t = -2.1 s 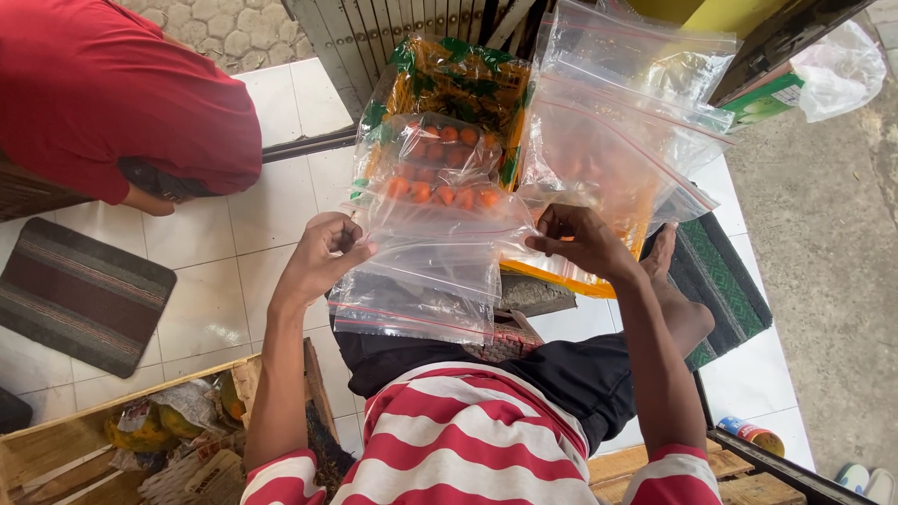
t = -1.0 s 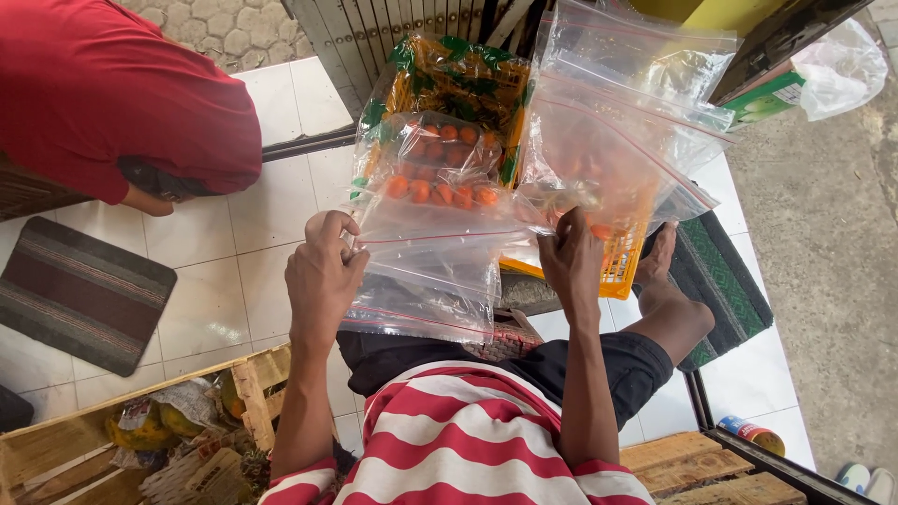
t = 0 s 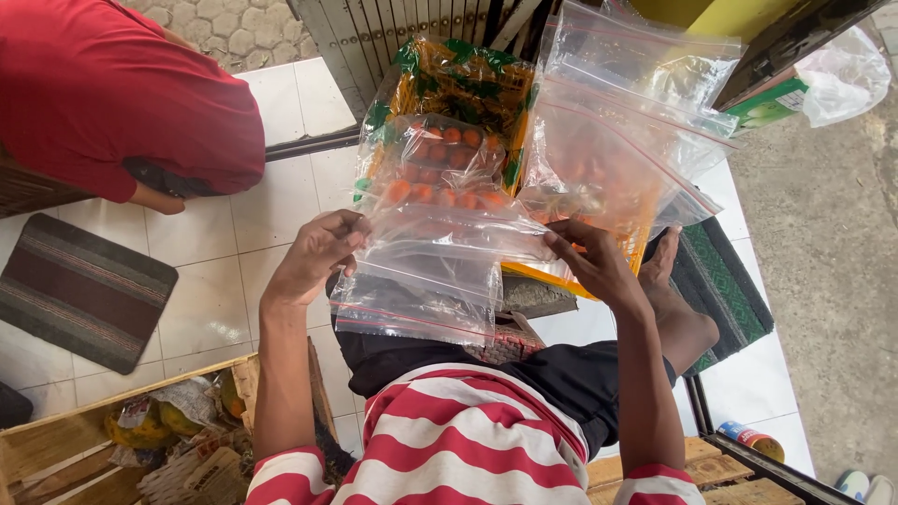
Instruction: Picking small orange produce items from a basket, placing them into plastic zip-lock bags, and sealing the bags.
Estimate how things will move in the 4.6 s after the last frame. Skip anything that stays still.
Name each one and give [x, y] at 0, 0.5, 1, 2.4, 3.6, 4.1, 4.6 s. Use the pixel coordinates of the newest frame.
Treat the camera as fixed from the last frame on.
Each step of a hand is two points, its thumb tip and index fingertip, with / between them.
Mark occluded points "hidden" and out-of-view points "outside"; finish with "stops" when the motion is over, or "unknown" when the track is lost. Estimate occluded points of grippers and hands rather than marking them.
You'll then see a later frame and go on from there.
clear zip-lock bag of small oranges: [449, 220] [448, 220] [446, 219] [454, 226] [446, 226] [456, 220] [453, 200]
left hand: [362, 237]/[370, 232] [374, 245]/[356, 241] [345, 238]/[343, 251] [373, 230]/[352, 228] [371, 263]/[362, 244] [344, 267]/[365, 240] [355, 223]/[350, 203]
right hand: [548, 236]/[540, 236] [537, 247]/[554, 245] [547, 245]/[554, 240] [560, 263]/[562, 243] [563, 258]/[571, 248] [579, 241]/[576, 229] [584, 198]/[584, 187]

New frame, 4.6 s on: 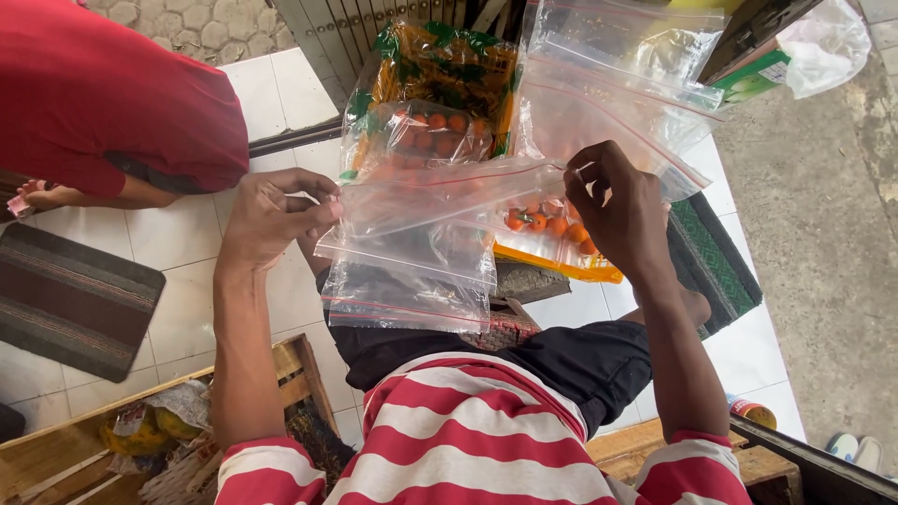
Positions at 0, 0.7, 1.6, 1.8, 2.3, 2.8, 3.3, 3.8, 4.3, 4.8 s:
clear zip-lock bag of small oranges: [442, 187] [439, 180] [428, 187] [433, 186] [443, 183] [441, 188] [442, 185] [434, 189] [424, 183] [416, 183]
left hand: [343, 215]/[336, 194] [299, 170]/[296, 162] [282, 177]/[275, 150] [299, 173]/[312, 155] [329, 177]/[347, 175] [327, 182]/[335, 179] [325, 159]/[337, 160] [387, 183]/[397, 185] [380, 183]/[391, 185] [402, 189]/[410, 190]
right hand: [573, 178]/[573, 167] [579, 201]/[572, 184] [555, 214]/[555, 203] [568, 205]/[563, 190] [585, 197]/[567, 181] [578, 194]/[575, 188] [577, 170]/[564, 173] [481, 229]/[476, 195] [480, 196]/[476, 195] [443, 198]/[439, 198]

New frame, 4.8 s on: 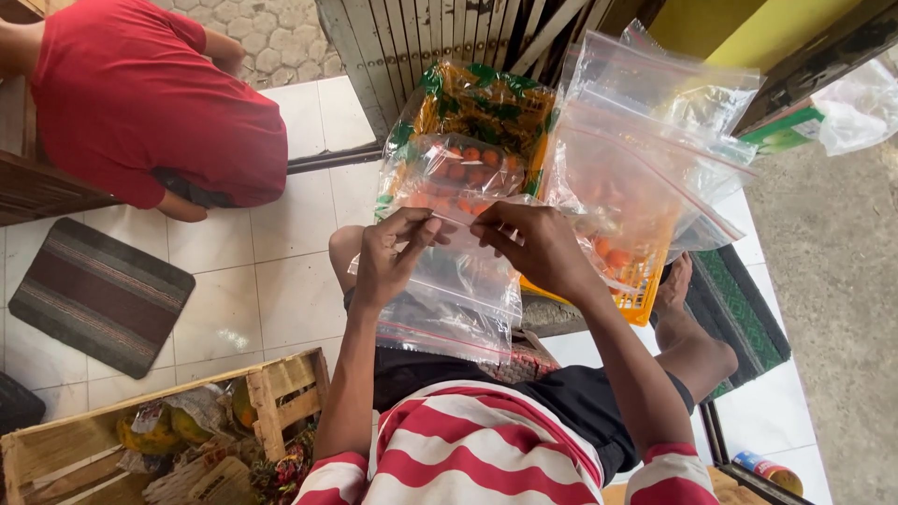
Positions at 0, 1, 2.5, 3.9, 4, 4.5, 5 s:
clear zip-lock bag of small oranges: [457, 217] [466, 217] [473, 222] stops
left hand: [445, 223]/[451, 224] [445, 226]/[451, 228] [439, 231]/[445, 243] [433, 221]/[441, 232] [434, 219]/[442, 230] [443, 209]/[449, 224] [431, 212]/[439, 221]
right hand: [481, 233]/[476, 233] [457, 230]/[460, 229] [456, 245]/[463, 244] [479, 240]/[487, 245] [482, 239]/[491, 243] [475, 243]/[488, 237] [474, 230]/[478, 240]

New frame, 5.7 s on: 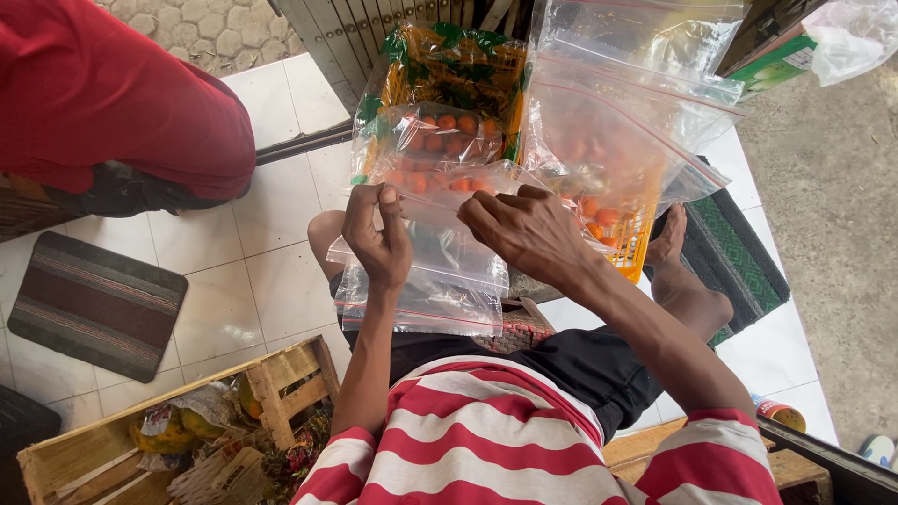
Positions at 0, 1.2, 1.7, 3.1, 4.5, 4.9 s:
left hand: [386, 188]/[399, 202] [385, 180]/[398, 192] [418, 184]/[424, 194] [355, 170]/[374, 183] [365, 192]/[383, 189] [443, 209]/[432, 217]
right hand: [474, 214]/[481, 224] [531, 230]/[545, 238] [449, 206]/[451, 200] [530, 230]/[534, 239] [467, 201]/[471, 205] [460, 203]/[465, 209]

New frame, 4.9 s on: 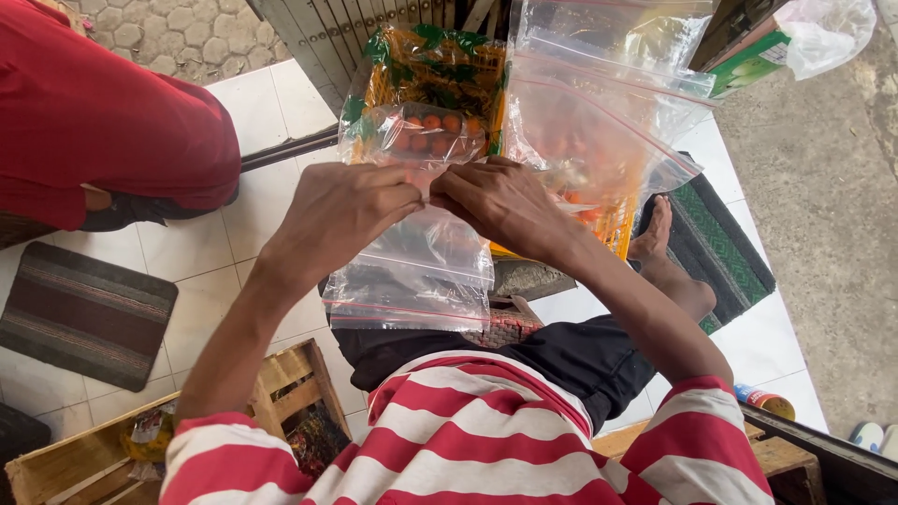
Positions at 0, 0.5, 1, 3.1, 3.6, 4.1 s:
clear zip-lock bag of small oranges: [429, 189] [437, 198] [443, 198] [416, 1] outside [436, 2]
left hand: [419, 200]/[409, 208] [428, 214]/[401, 223] [403, 224]/[378, 230] unknown
right hand: [437, 195]/[443, 201] [450, 217]/[462, 221] [516, 224]/[524, 230] outside outside outside

